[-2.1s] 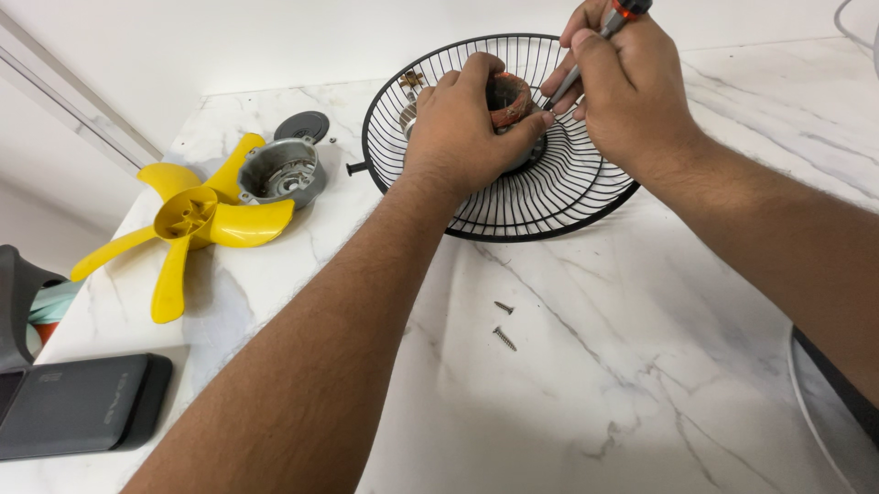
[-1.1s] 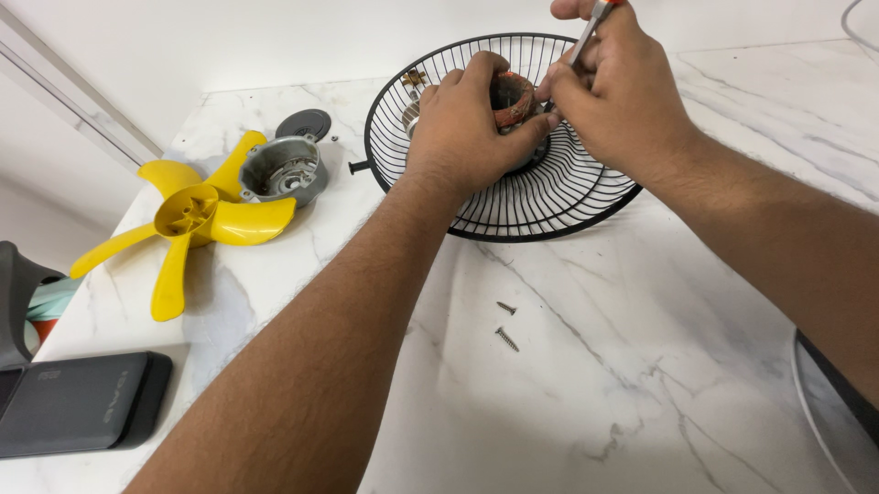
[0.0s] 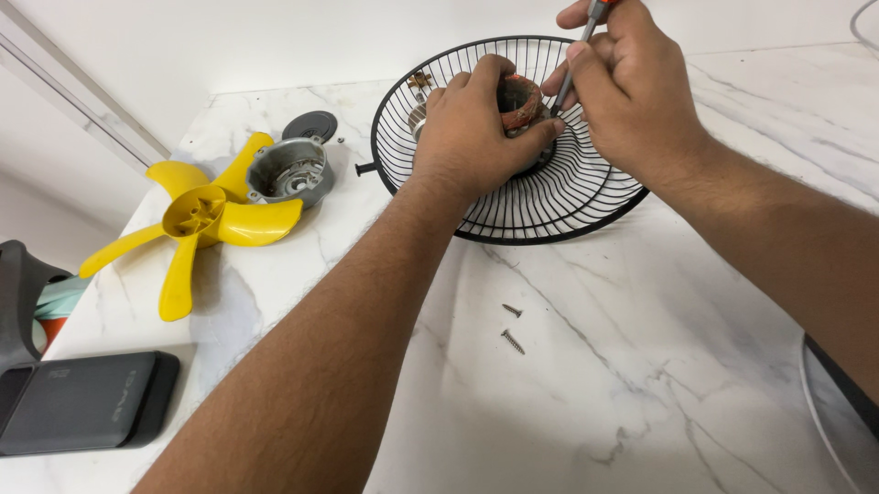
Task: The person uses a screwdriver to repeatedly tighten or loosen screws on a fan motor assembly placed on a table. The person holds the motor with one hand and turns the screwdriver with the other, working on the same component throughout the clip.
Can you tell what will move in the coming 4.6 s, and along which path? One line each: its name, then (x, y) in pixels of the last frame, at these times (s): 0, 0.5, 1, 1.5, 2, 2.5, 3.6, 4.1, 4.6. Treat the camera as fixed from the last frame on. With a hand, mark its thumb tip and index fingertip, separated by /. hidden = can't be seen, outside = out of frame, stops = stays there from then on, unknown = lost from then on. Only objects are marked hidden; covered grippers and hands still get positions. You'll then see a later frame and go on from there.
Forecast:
red and black screwdriver: (593, 21) (587, 26) (573, 70) (586, 29) (591, 36) (592, 22) (595, 15) (592, 17) (588, 19)
right hand: (579, 43)/(570, 25) (579, 44)/(571, 19) (582, 33)/(564, 50) (574, 36)/(566, 18) (581, 57)/(573, 35) (571, 46)/(569, 33) (569, 41)/(582, 36) (561, 46)/(574, 41) (559, 49)/(572, 43)

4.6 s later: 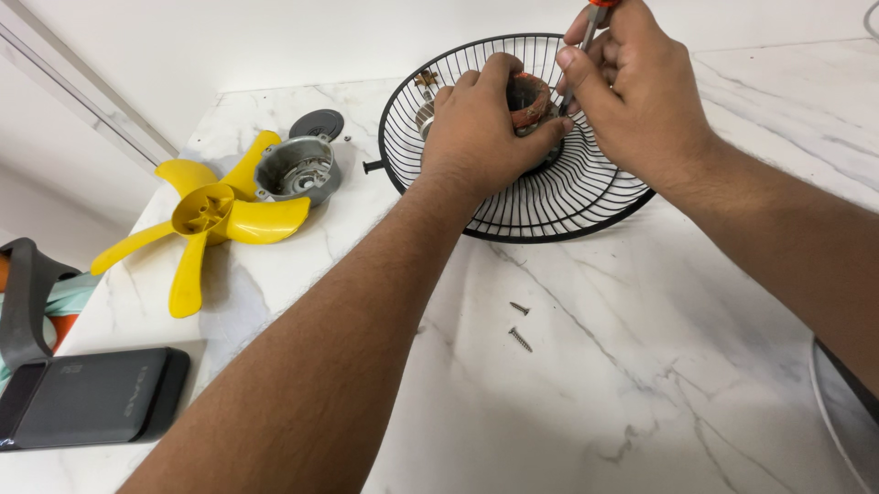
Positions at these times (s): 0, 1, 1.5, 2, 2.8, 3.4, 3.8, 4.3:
red and black screwdriver: (597, 16) (596, 16) (603, 15) (635, 13) (587, 11) (594, 11) (594, 12) (587, 10)
right hand: (568, 47)/(581, 40) (563, 59)/(582, 39) (584, 52)/(569, 41) (599, 50)/(586, 31) (565, 56)/(577, 52) (567, 56)/(586, 47) (588, 48)/(561, 46) (574, 51)/(564, 53)

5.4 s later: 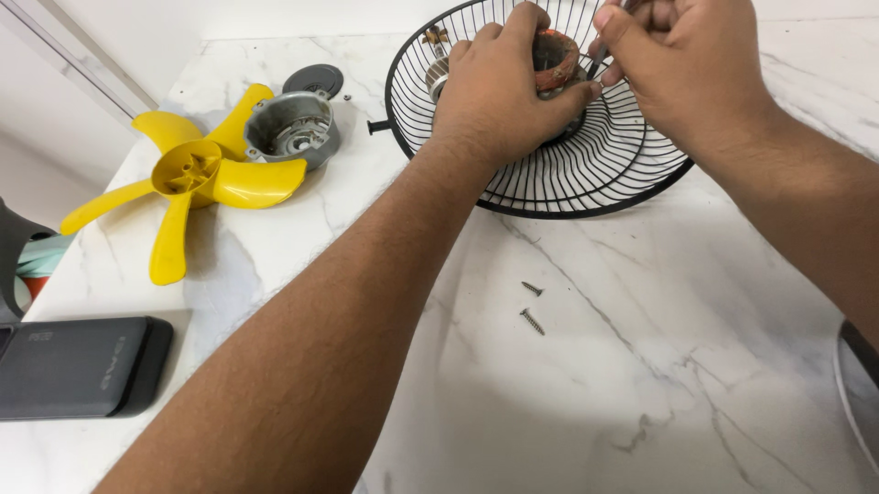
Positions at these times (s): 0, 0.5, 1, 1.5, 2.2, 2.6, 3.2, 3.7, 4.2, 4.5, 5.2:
red and black screwdriver: (610, 33) (626, 28) (637, 13) outside outside outside outside outside outside outside outside
left hand: (587, 96)/(541, 23) (589, 96)/(540, 22) (591, 99)/(540, 28) (592, 101)/(543, 34) (593, 99)/(547, 35) (590, 98)/(542, 29) (587, 89)/(546, 33) (577, 93)/(548, 28) (525, 141)/(505, 24) (518, 171)/(499, 45) (518, 213)/(493, 112)
right hand: (603, 7)/(598, 25) (640, 16)/(609, 14) (619, 34)/(606, 28) (627, 9)/(616, 12) (622, 21)/(615, 14) (607, 26)/outside (599, 37)/outside (598, 63)/(611, 4) (597, 73)/(598, 33) (591, 57)/(591, 44) (581, 47)/(599, 37)

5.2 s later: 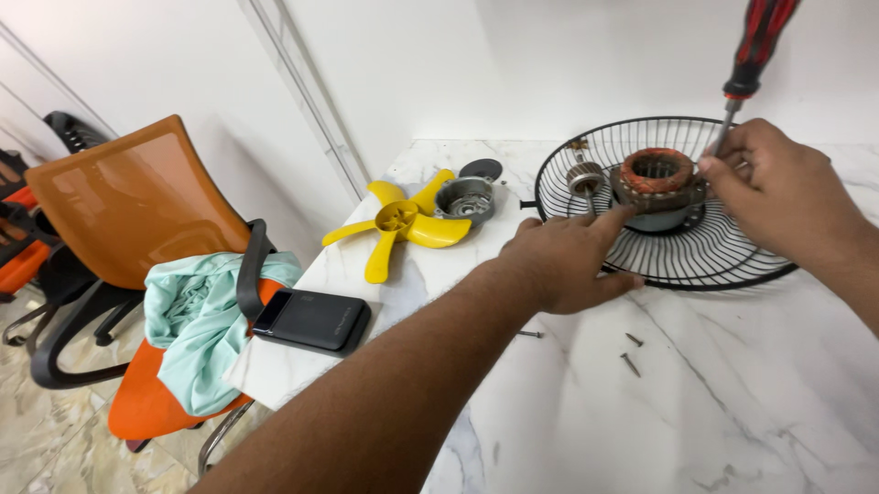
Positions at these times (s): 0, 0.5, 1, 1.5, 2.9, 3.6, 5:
red and black screwdriver: (738, 93) (746, 89) (739, 83) (742, 92) (733, 113) (731, 117) (732, 103)
left hand: (634, 285)/(621, 207) (600, 326)/(605, 253) (606, 331)/(600, 254) (631, 315)/(607, 232) (676, 220)/(665, 162) (675, 211)/(661, 173) (645, 216)/(639, 168)
right hand: (707, 164)/(729, 156) (711, 154)/(713, 152) (705, 163)/(706, 148) (692, 164)/(705, 155) (678, 157)/(702, 172) (677, 156)/(699, 169) (699, 166)/(715, 151)

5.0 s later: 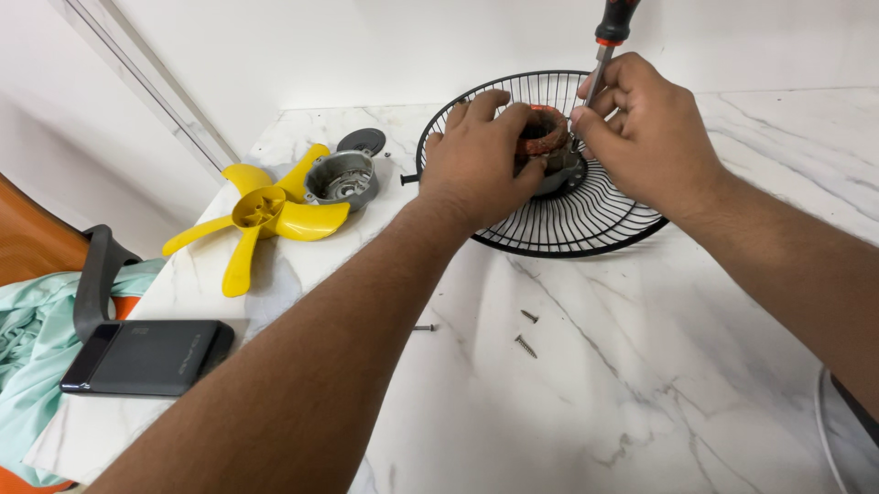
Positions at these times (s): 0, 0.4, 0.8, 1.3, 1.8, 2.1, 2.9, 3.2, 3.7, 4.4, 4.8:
red and black screwdriver: (608, 41) (624, 45) (653, 43) (639, 48) (633, 40) (626, 40) (638, 49) (648, 47) (646, 37) (611, 41) (619, 46)
left hand: (533, 172)/(524, 119) (538, 167)/(524, 131) (537, 163)/(520, 134) (539, 165)/(518, 138) (539, 166)/(519, 134) (539, 165)/(519, 136) (539, 164)/(517, 133) (540, 163)/(518, 134) stops
right hand: (582, 113)/(595, 95) (585, 110)/(607, 88) (582, 104)/(597, 93) (603, 97)/(589, 99) (596, 99)/(589, 96) (602, 92)/(584, 94) (590, 95)/(595, 87) (613, 108)/(600, 80) (601, 100)/(591, 94) (580, 113)/(593, 100) (579, 111)/(584, 104)

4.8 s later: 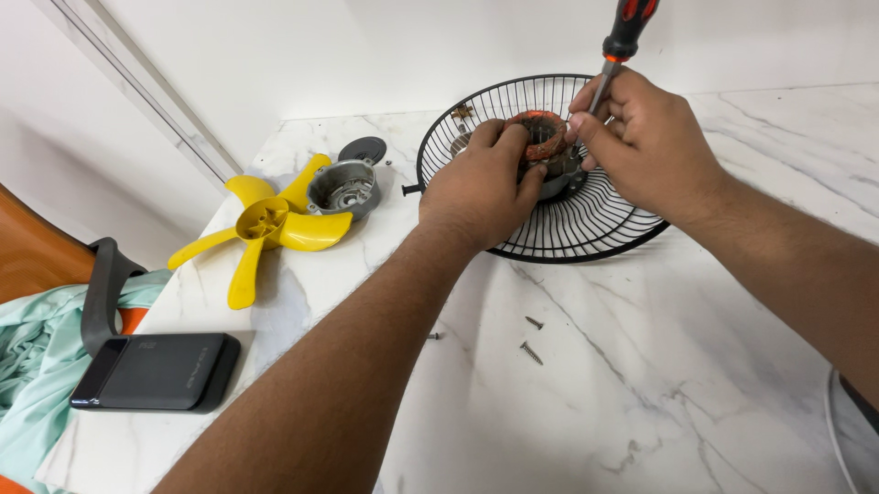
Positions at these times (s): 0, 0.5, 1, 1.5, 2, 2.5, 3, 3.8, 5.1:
red and black screwdriver: (617, 56) (618, 59) (649, 50) (630, 46) (608, 45) (615, 47) (645, 52) (648, 63) (649, 69)
right hand: (579, 120)/(584, 113) (572, 116)/(583, 118) (583, 105)/(593, 107) (587, 114)/(591, 107) (581, 118)/(591, 109) (583, 112)/(598, 101) (578, 113)/(593, 99) (615, 71)/(603, 90) (616, 71)/(594, 106)

